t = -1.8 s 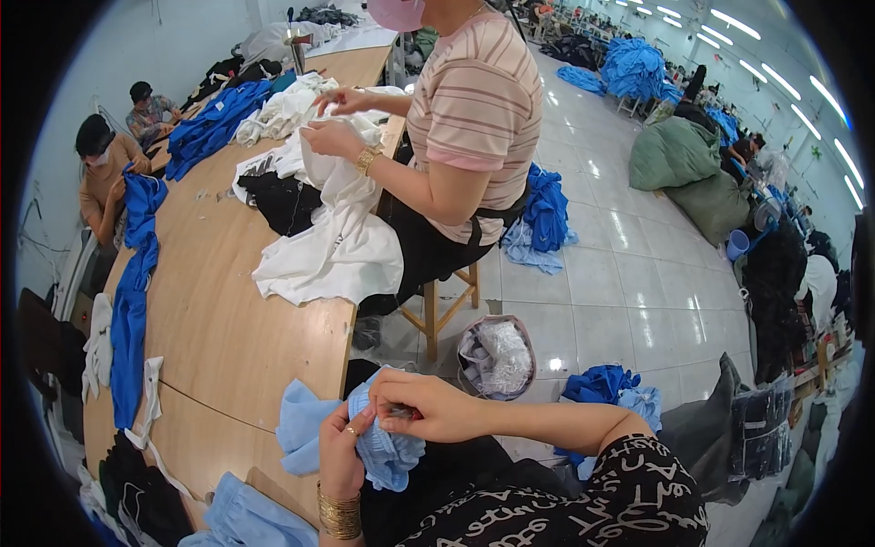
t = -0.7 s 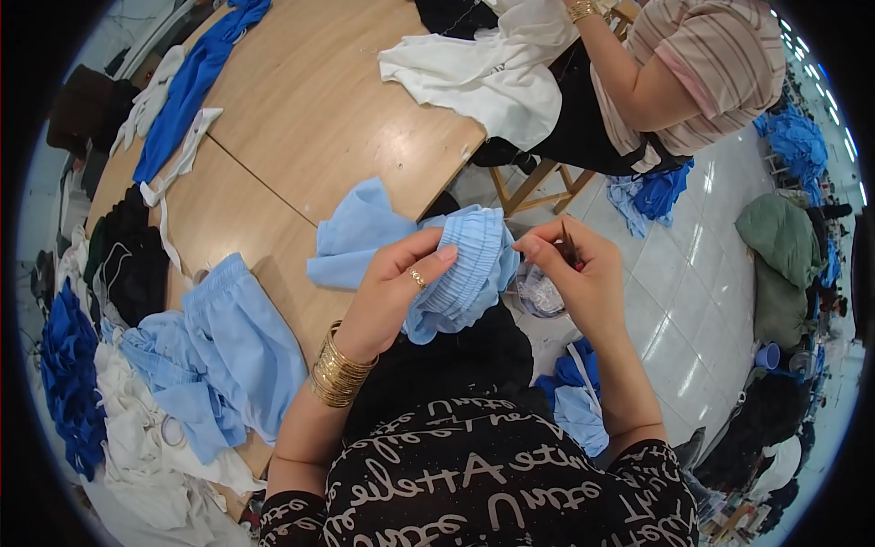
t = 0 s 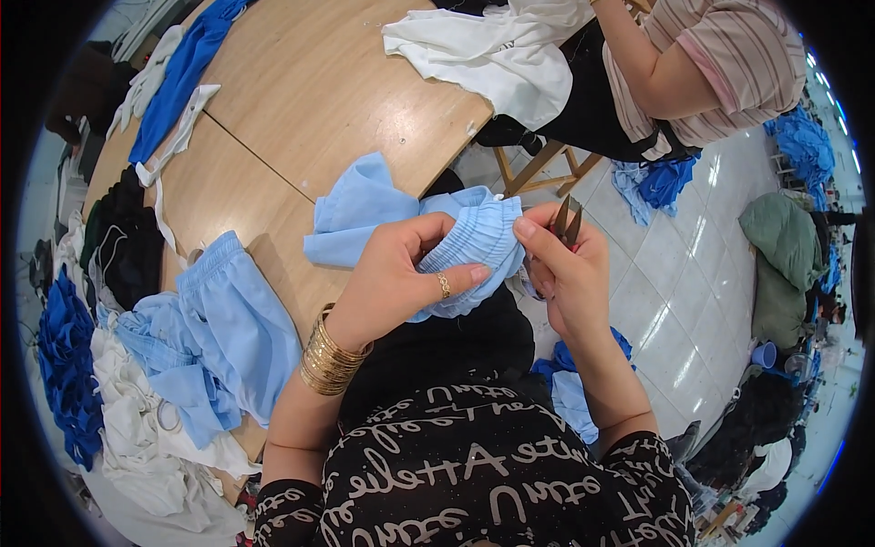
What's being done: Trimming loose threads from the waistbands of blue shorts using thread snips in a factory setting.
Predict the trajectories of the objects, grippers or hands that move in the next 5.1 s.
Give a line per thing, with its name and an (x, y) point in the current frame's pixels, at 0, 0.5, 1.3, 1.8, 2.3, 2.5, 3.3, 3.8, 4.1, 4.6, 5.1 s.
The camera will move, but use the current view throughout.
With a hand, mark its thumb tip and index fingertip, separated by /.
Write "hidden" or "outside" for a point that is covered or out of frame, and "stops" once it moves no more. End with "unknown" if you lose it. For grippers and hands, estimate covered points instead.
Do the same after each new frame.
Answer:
light blue shorts: (444, 243) (440, 239) (443, 240) (451, 245) (448, 238) (450, 239) (422, 230) (436, 236) (451, 227) (442, 221) (441, 200)
metal thread snips: (567, 227) (580, 273) (563, 258) (581, 240) (580, 241) (575, 248) (512, 259) (483, 262) (493, 254) (480, 243) (478, 239)
left hand: (482, 275)/(478, 245) (487, 273)/(487, 247) (475, 248)/(490, 221) (488, 270)/(493, 244) (471, 246)/(473, 241) (469, 247)/(482, 231) (384, 198)/(417, 191) (381, 219)/(402, 201) (397, 224)/(405, 217) (449, 284)/(424, 225) (446, 246)/(438, 185)
right hand: (519, 224)/(515, 228) (526, 249)/(532, 237) (521, 246)/(526, 252) (536, 240)/(537, 241) (537, 239)/(536, 238) (529, 243)/(534, 242) (471, 252)/(485, 230) (454, 263)/(449, 257) (459, 263)/(474, 256) (448, 244)/(473, 253) (452, 244)/(460, 237)

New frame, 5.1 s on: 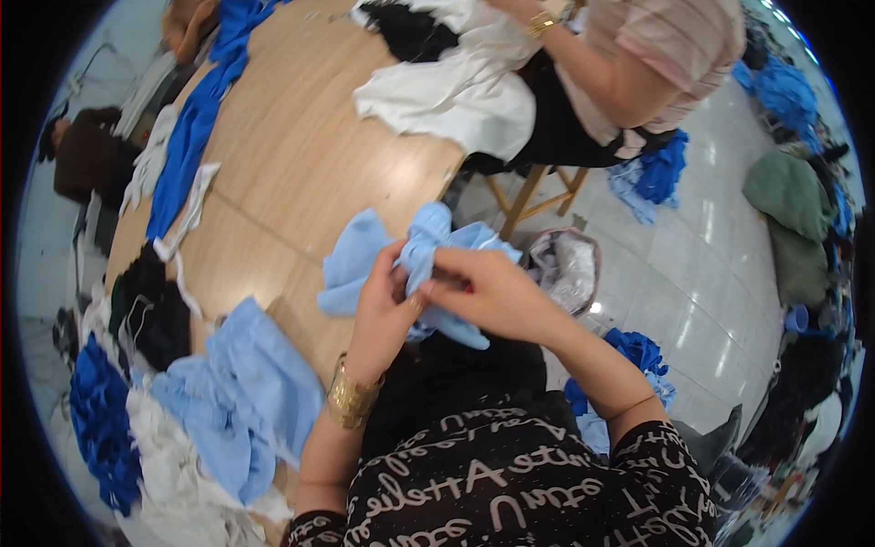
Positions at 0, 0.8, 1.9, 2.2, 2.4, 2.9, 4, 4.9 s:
light blue shorts: (417, 253) (400, 279) (399, 284) (399, 279) (403, 277) (402, 276) (393, 281) (424, 300)
metal thread snips: (454, 282) (474, 265) (467, 278) (474, 279) (460, 286) (456, 299) (468, 270) hidden
left hand: (431, 292)/(416, 240) (364, 252)/(387, 245) (355, 256)/(380, 256) (350, 256)/(375, 255) (354, 261)/(375, 260) (347, 260)/(381, 258) (368, 267)/(370, 246) (375, 300)/(370, 280)
right hand: (430, 291)/(439, 283) (432, 264)/(434, 245) (428, 284)/(435, 279) (432, 276)/(453, 275) (424, 287)/(440, 284) (425, 303)/(431, 300) (432, 279)/(443, 283) (407, 323)/(395, 303)

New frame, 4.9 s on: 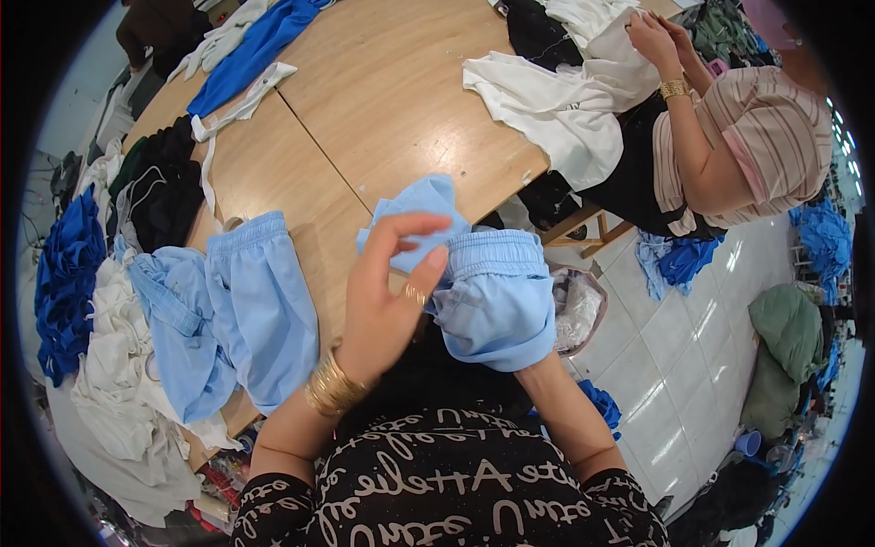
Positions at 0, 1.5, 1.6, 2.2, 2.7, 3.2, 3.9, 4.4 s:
light blue shorts: (481, 280) (481, 263) (483, 262) (489, 263) (490, 258) stops
metal thread snips: hidden (568, 315) (550, 323) (541, 324) (544, 321) stops
left hand: (452, 260)/(452, 238) (500, 311)/(504, 293) (504, 312)/(507, 296) (506, 318)/(505, 301) (510, 317)/(501, 302) (510, 304)/(518, 296) (514, 298)/(523, 287) (516, 302)/(519, 297)
right hand: (454, 295)/(451, 271) (551, 324)/(566, 293) (538, 331)/(552, 307) (535, 334)/(546, 317) (540, 331)/(548, 316) (535, 329)/(544, 313) (544, 319)/(549, 303) (546, 320)/(551, 309)

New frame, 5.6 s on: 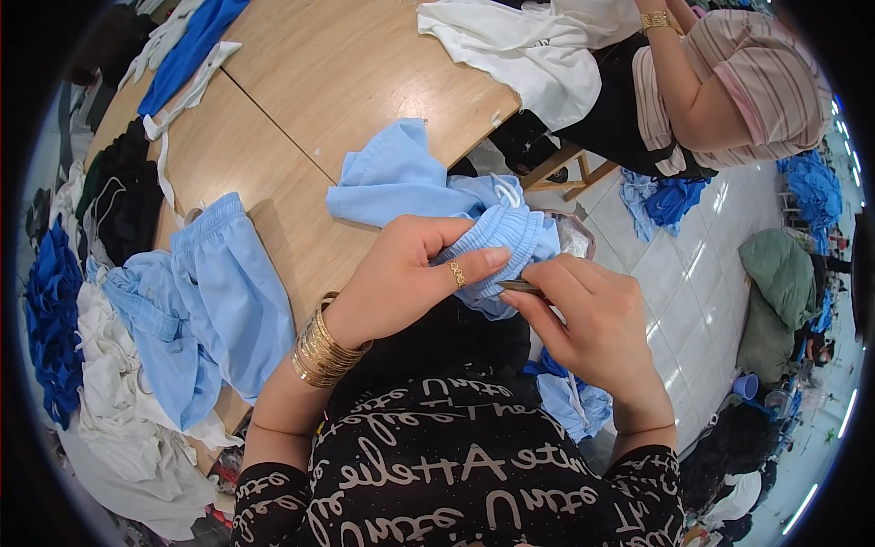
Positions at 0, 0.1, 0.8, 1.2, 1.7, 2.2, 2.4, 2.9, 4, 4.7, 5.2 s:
metal thread snips: (521, 287) (521, 286) (521, 288) (528, 287) (525, 283) (523, 287) (522, 290) (540, 281) (536, 280) (529, 275) (542, 278)
left hand: (500, 257)/(490, 264) (502, 256)/(493, 265) (501, 261)/(493, 268) (501, 259)/(500, 264) (501, 258)/(497, 264) (500, 259)/(495, 267) (502, 257)/(496, 267) (495, 258)/(503, 258) (496, 271)/(488, 270) (488, 262)/(486, 256) (491, 259)/(499, 247)
right hand: (516, 299)/(533, 286) (516, 299)/(532, 286) (517, 298)/(535, 288) (518, 299)/(536, 285) (517, 297)/(533, 286) (513, 301)/(538, 290) (512, 305)/(537, 291) (522, 293)/(541, 286) (537, 291)/(546, 270) (527, 284)/(539, 268) (523, 286)/(540, 270)

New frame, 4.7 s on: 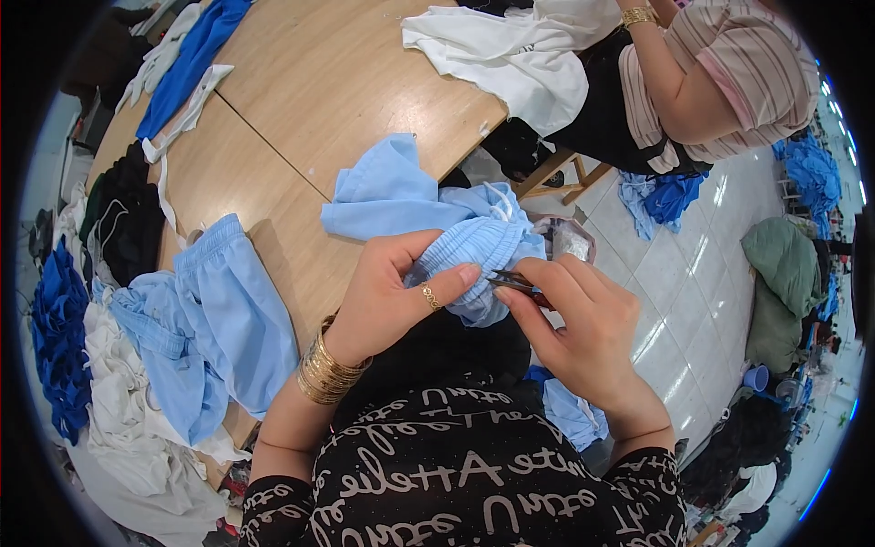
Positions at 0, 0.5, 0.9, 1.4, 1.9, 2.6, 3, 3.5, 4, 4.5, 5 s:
metal thread snips: (517, 283) (529, 285) (543, 287) (555, 281) (549, 283) (541, 285) (539, 285) (538, 283) (548, 284) (548, 272) (532, 250)
left hand: (474, 273)/(474, 266) (477, 270)/(485, 257) (486, 281)/(484, 271) (487, 287)/(487, 273) (483, 286)/(480, 273) (490, 281)/(487, 269) unknown
right hand: (515, 292)/(526, 275) (511, 294)/(527, 277) (506, 296)/(530, 294) (531, 285)/(546, 278) unknown

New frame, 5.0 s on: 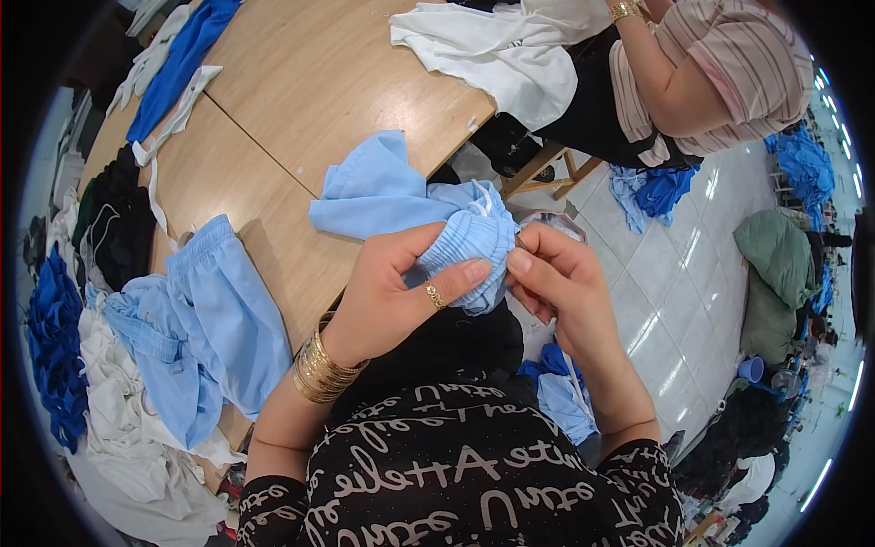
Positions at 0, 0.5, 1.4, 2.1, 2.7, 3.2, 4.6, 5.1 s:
metal thread snips: (522, 245) (520, 263) (529, 282) (529, 280) (528, 278) (534, 272) (591, 261) (557, 255)
left hand: (484, 267)/(486, 255) (480, 272)/(484, 258) (483, 269)/(489, 252) (483, 266)/(489, 253) (483, 264)/(489, 251) (486, 269)/(491, 257) (476, 304)/(473, 276) (470, 295)/(477, 263)
right hand: (515, 250)/(518, 276) (509, 278)/(519, 267) (511, 290)/(529, 281) unknown

